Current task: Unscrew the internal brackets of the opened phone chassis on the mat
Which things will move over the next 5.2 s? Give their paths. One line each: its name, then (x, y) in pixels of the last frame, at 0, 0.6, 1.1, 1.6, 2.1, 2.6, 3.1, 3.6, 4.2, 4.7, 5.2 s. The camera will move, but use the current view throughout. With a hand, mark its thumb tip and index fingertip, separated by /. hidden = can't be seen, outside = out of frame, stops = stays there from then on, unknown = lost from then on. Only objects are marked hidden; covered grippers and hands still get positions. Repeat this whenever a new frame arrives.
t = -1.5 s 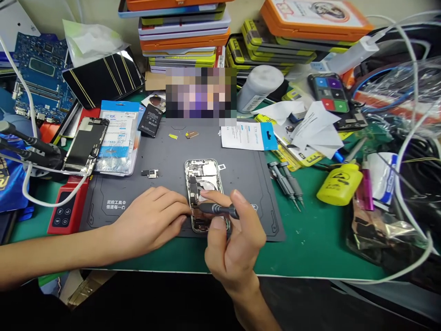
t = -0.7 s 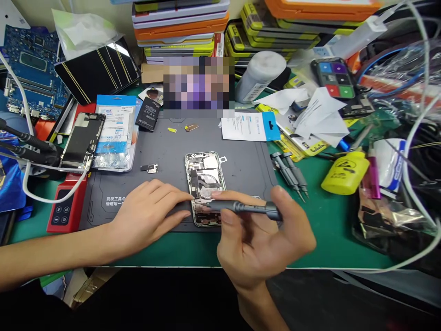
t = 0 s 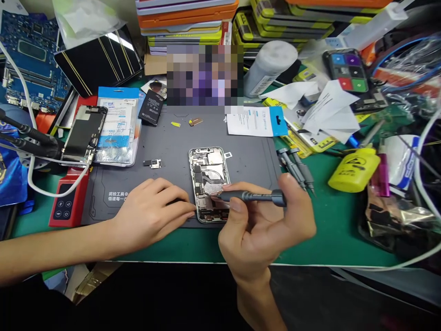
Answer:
grey precision screwdriver: (251, 197) (243, 196) (228, 197) (234, 202) (241, 197) (239, 210) (256, 194) (257, 198) (276, 209) (281, 208) (281, 208)
left hand: (191, 213)/(192, 210) (190, 213)/(189, 211) (191, 212)/(187, 211) (190, 208)/(187, 210) (188, 208)/(180, 212) (188, 207)/(191, 207) (191, 200)/(195, 198) (198, 200)/(200, 198) (202, 194)/(197, 196) (169, 181)/(166, 183) (154, 178)/(169, 180)
right hand: (223, 199)/(284, 178) (220, 199)/(265, 178) (206, 197)/(240, 181) (219, 208)/(255, 185) (210, 200)/(269, 179) (208, 212)/(263, 190) (228, 201)/(282, 168) (229, 208)/(293, 170) (236, 211)/(322, 183) (245, 209)/(337, 184) (244, 207)/(333, 182)

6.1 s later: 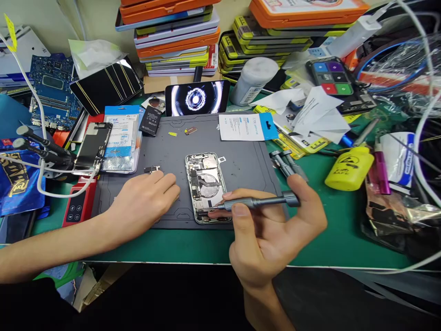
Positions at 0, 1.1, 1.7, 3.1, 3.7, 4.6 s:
grey precision screwdriver: (256, 202) (258, 202) (227, 206) (213, 208) (229, 217) (235, 204)
left hand: (173, 190)/(167, 196) (167, 179)/(170, 181) (192, 224)/(187, 222) (192, 219)/(183, 220) (193, 219)/(191, 217) (192, 219)/(188, 219)
right hand: (230, 206)/(291, 178) (231, 205)/(293, 175) (207, 209)/(243, 191) (200, 216)/(224, 197) (206, 214)/(248, 192) (211, 207)/(253, 187)

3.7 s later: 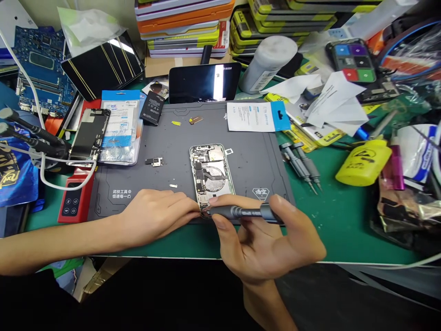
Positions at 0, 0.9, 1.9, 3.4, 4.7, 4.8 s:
grey precision screwdriver: (243, 212) (246, 198) (233, 205) (256, 202) (284, 215) (283, 215)
left hand: (197, 214)/(194, 211) (196, 214)/(190, 213) (197, 214)/(190, 213) (203, 202)/(201, 202) (145, 183)/(144, 183) (145, 181)/(146, 181)
right hand: (213, 209)/(272, 185) (216, 201)/(273, 180) (207, 208)/(255, 194) (223, 209)/(289, 177) (241, 214)/(346, 198) (241, 214)/(342, 197)

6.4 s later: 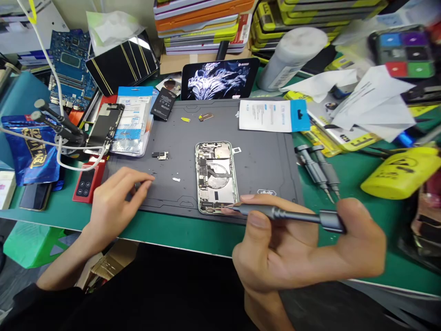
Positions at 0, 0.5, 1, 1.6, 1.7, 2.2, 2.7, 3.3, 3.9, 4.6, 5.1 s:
grey precision screwdriver: (286, 216) (254, 198) (228, 187) (202, 174) (193, 174) (219, 187) (238, 196) (274, 180) (322, 163) hidden hidden
dark grey precision screwdriver: (314, 171) (314, 171) (314, 171) (314, 171) (314, 171) (314, 171) (314, 171) (314, 171) (314, 171) (350, 154) (299, 179)
left hand: (148, 183)/(152, 181) (189, 197)/(192, 193) (189, 199)/(193, 193) (188, 198)/(192, 193) (186, 197)/(192, 194) (189, 199)/(193, 194) (191, 202)/(193, 200) stops
right hand: (237, 209)/(346, 203) (223, 200)/(295, 183) (213, 193)/(249, 168) (200, 184)/(200, 157) (202, 190)/(193, 162) (206, 191)/(224, 169) (217, 201)/(261, 172) (273, 187)/(267, 163) (324, 176)/(314, 157) (331, 161)/(352, 155) (283, 183)/(322, 159)

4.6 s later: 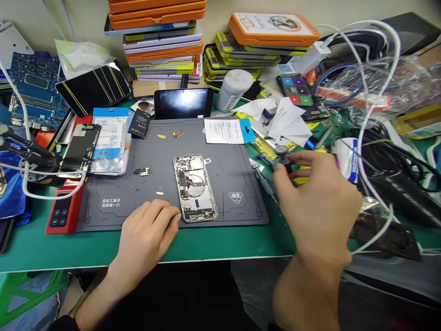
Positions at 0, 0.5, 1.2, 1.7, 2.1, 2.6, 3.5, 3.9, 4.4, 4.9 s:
dark grey precision screwdriver: (283, 161) (256, 184) (218, 206) (198, 211) (203, 211) (207, 213) (236, 210) (255, 210) (203, 208) (201, 208)
left hand: (174, 215)/(176, 215) (174, 214)/(176, 215) (176, 215)/(177, 216) (177, 216)/(179, 216) (176, 215)/(178, 215) (176, 215)/(177, 215) (185, 212)/(187, 210) (182, 210)/(184, 211) (180, 205)/(183, 204) (182, 204)/(184, 206)
right hand: (273, 167)/(284, 161) (245, 188)/(266, 167) (205, 211)/(235, 190) (194, 213)/(197, 199) (207, 219)/(201, 199) (208, 216)/(208, 199) (211, 214)/(248, 188) (241, 213)/(265, 185) (204, 203)/(193, 202) (203, 204)/(193, 204)

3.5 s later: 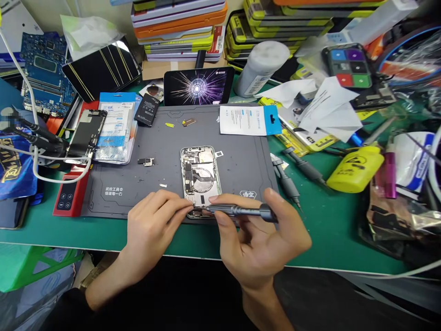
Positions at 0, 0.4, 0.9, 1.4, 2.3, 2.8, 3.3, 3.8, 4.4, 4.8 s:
dark grey precision screwdriver: (243, 211) (268, 214) (207, 204) (206, 204) (215, 203) (212, 205) (213, 201) stops
right hand: (215, 211)/(262, 187) (250, 213)/(285, 185) (209, 199)/(197, 196) (209, 199)/(197, 198) (210, 198)/(201, 194) (211, 203)/(199, 198) (207, 198)/(199, 199) (205, 197)/(199, 200) stops

